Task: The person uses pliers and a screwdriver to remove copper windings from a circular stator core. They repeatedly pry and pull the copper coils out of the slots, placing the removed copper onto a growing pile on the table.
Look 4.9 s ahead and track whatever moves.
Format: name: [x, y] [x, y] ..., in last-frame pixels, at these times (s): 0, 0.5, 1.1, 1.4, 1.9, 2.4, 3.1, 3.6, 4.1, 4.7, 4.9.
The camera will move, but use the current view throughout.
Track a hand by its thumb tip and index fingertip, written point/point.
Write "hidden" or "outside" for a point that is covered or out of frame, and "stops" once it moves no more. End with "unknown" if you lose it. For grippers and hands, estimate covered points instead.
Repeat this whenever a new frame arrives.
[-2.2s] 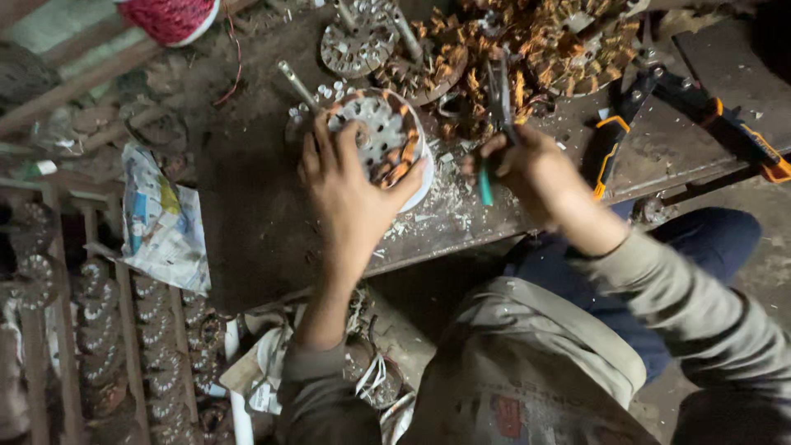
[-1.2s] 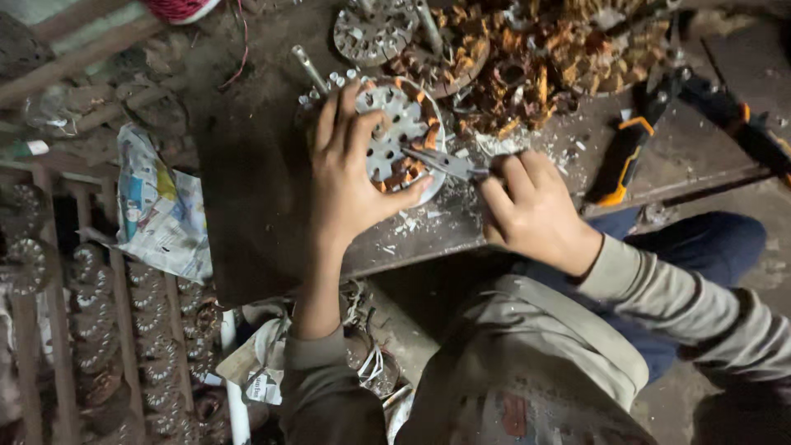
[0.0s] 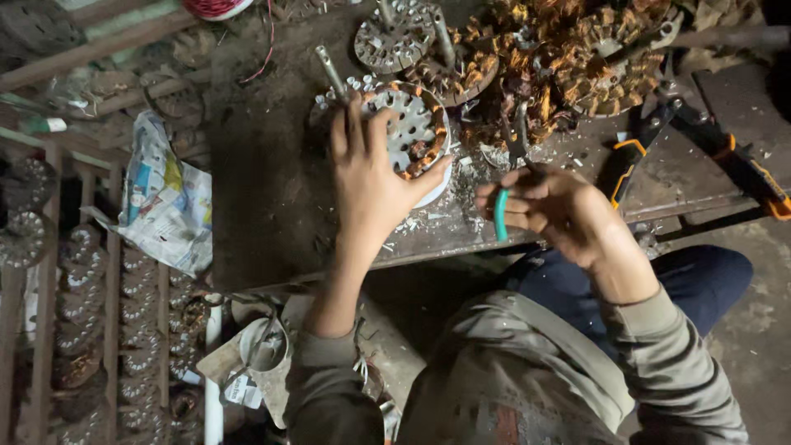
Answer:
needle-nose pliers with green grip: [520, 158] [476, 162] [466, 171] [466, 187] [509, 153] [555, 115] [476, 167] [458, 204] [504, 163] [479, 190] [494, 173]
left hand: [444, 161]/[389, 109] [432, 179]/[396, 113] [431, 176]/[393, 112] [426, 173]/[391, 117] [430, 175]/[391, 114] [435, 171]/[392, 114] [435, 177]/[394, 109] [427, 178]/[399, 112] [435, 175]/[396, 111] [423, 181]/[396, 117] [422, 177]/[397, 113]
right hand: [531, 187]/[509, 177] [505, 179]/[500, 171] [488, 206]/[491, 186] [485, 221]/[486, 199] [552, 188]/[563, 170] [567, 126]/[546, 135] [513, 191]/[499, 176] [488, 242]/[480, 244] [548, 203]/[541, 164] [519, 221]/[497, 221] [530, 210]/[513, 201]

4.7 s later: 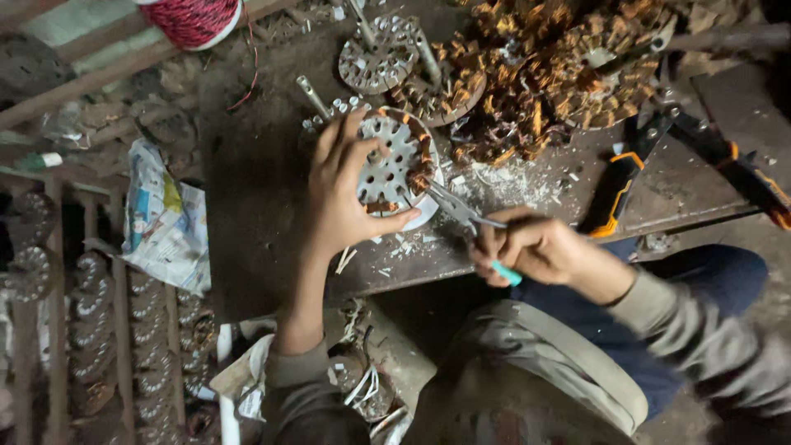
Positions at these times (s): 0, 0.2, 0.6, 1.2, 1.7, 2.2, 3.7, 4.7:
needle-nose pliers with green grip: [468, 218] [484, 197] [457, 197] [503, 188] [470, 170] [471, 175] [422, 206] [477, 184]
small curled piece of copper winding: hidden hidden hidden [414, 192] [405, 186] [441, 208] stops
tangled bundle of copper winding: hidden hidden hidden hidden hidden [408, 184] [399, 163] [411, 184]
left hand: [412, 210]/[378, 150] [410, 206]/[379, 146] [410, 210]/[379, 151] [420, 240]/[385, 133] [419, 204]/[386, 144] [413, 204]/[380, 150] [397, 210]/[375, 158] [411, 222]/[395, 159]
right hand: [510, 248]/[488, 249] [522, 235]/[505, 225] [506, 217]/[485, 212] [542, 239]/[533, 204] [525, 214]/[512, 182] [521, 200]/[495, 166] [444, 271]/[449, 276] [524, 221]/[508, 186]

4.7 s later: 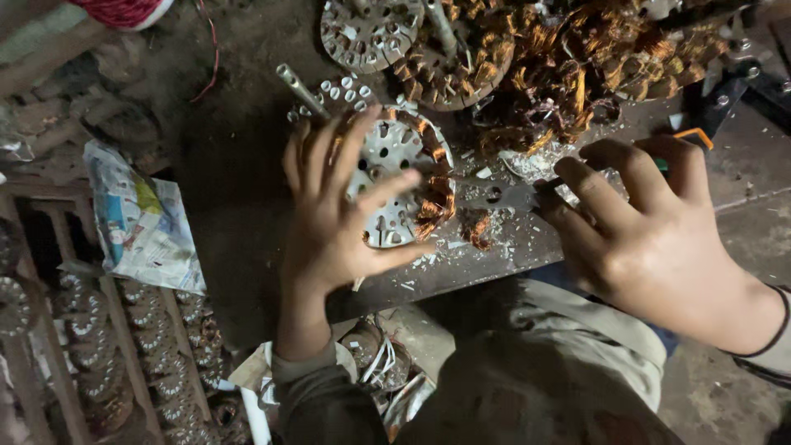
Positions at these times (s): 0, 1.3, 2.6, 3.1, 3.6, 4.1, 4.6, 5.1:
needle-nose pliers with green grip: [513, 197] [476, 208] [457, 244] [469, 210] [452, 206] [513, 218] [501, 167] [473, 190]
round stator core with copper windings: [393, 176] [367, 163] [363, 172] [371, 172] [369, 173] [370, 173] [367, 172] [363, 179]
tangled bundle of copper winding: [434, 204] [410, 187] [419, 194] [419, 200] [409, 166] [414, 171] [409, 177] [397, 193]
left hand: [436, 246]/[414, 178] [391, 193]/[395, 171] [401, 225]/[400, 174] [402, 213]/[403, 182] [397, 213]/[385, 147] [414, 197]/[413, 162] [405, 180]/[392, 163] [379, 192]/[373, 177]
right hand: [574, 239]/[554, 200] [539, 244]/[527, 239] [496, 297]/[465, 292] [543, 244]/[510, 204] [522, 256]/[498, 261] [571, 254]/[539, 219] [570, 210]/[552, 171] [544, 218]/[503, 197]

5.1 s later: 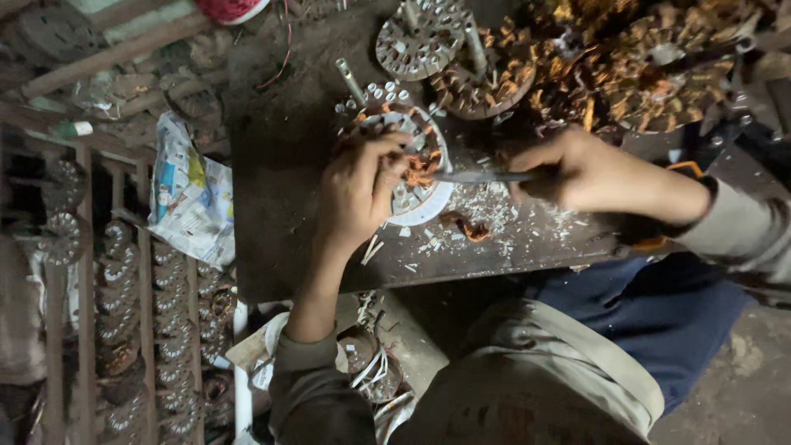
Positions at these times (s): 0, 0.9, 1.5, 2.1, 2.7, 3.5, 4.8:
needle-nose pliers with green grip: [482, 177] [476, 168] [473, 183] [474, 174] [483, 182] [669, 273] [528, 203]
round stator core with copper windings: [391, 158] [395, 155] [394, 155] [395, 155] [388, 153] [386, 157] [394, 175]
left hand: [401, 160]/[399, 147] [393, 150]/[393, 138] [386, 148]/[392, 140] [386, 148]/[391, 141] [443, 204]/[426, 149] [493, 227]/[483, 212] [421, 210]/[419, 197]
right hand: [541, 209]/[508, 187] [535, 180]/[512, 179] [547, 212]/[500, 194] [521, 187]/[509, 194] [527, 206]/[506, 200] [676, 323]/[659, 308] [570, 242]/[550, 210]

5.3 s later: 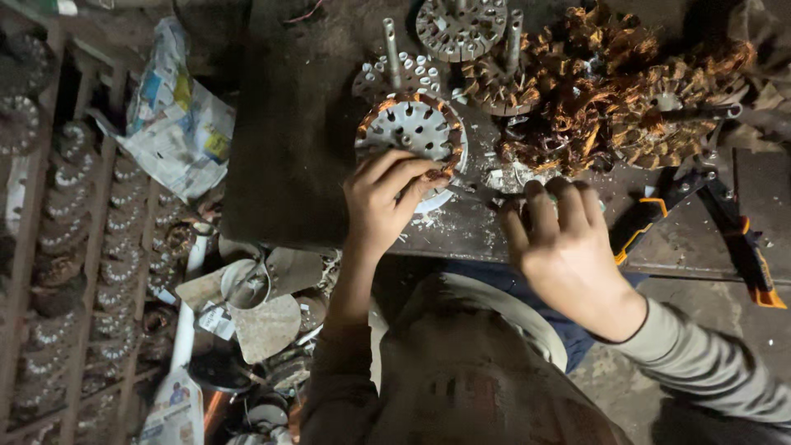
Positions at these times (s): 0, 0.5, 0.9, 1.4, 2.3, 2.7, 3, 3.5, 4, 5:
needle-nose pliers with green grip: [492, 198] [479, 192] [481, 193] [469, 177] [461, 200] [457, 205] [448, 237] [446, 232] [450, 243] [453, 246]
round stator core with copper windings: [409, 143] [401, 140] [404, 143] [403, 151] [394, 150] [396, 155] [412, 159] [410, 161] [416, 166] [420, 170]
left hand: [430, 172]/[427, 160] [404, 155]/[411, 160] [391, 108]/[381, 99] [410, 99]/[394, 92] [396, 100]/[378, 114] [395, 97]/[383, 106] [426, 103]/[415, 113] [428, 104]/[416, 109] [430, 112]/[416, 110] [495, 114]/[464, 125]
right hand: [526, 237]/[521, 212] [524, 217]/[508, 218] [530, 230]/[502, 199] [525, 191]/[501, 189] [517, 234]/[484, 207] [473, 240]/[492, 214] [474, 286]/[466, 247] [496, 260]/[437, 264] [456, 288]/[459, 280] [459, 290]/[463, 273]

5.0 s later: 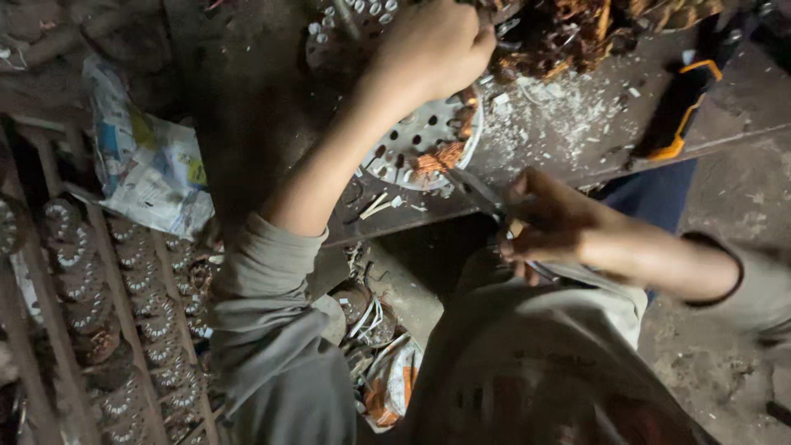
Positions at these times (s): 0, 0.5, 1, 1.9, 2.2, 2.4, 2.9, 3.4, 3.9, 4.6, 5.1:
needle-nose pliers with green grip: [487, 201] [510, 217] [507, 208] [532, 168] [514, 157] [499, 152] [510, 135] [511, 148] [523, 123] [493, 171] [501, 158]
round stator core with copper windings: [419, 129] [412, 127] [349, 112] [424, 118] [424, 117] [424, 116] [419, 114] [420, 111] [424, 110] [421, 109] [423, 101]
white plastic spool: [462, 158] [479, 143] [445, 105] [488, 138] [505, 144] stops
left hand: [485, 32]/[453, 59] [481, 28]/[437, 72] outside/[380, 21] [489, 3]/[446, 53] [486, 3]/[445, 54] [484, 3]/[446, 53] [482, 3]/[442, 50] outside/[445, 41] outside/[446, 50] [481, 1]/[445, 50] outside/[440, 36]
right hand: [510, 248]/[507, 227] [590, 279]/[529, 266] [577, 274]/[522, 245] [603, 226]/[554, 203] [573, 189]/[537, 174] [571, 199]/[540, 157] [566, 151]/[570, 131] [550, 232]/[537, 204] [593, 171]/[572, 127] [547, 225]/[516, 204] [537, 188]/[536, 162]

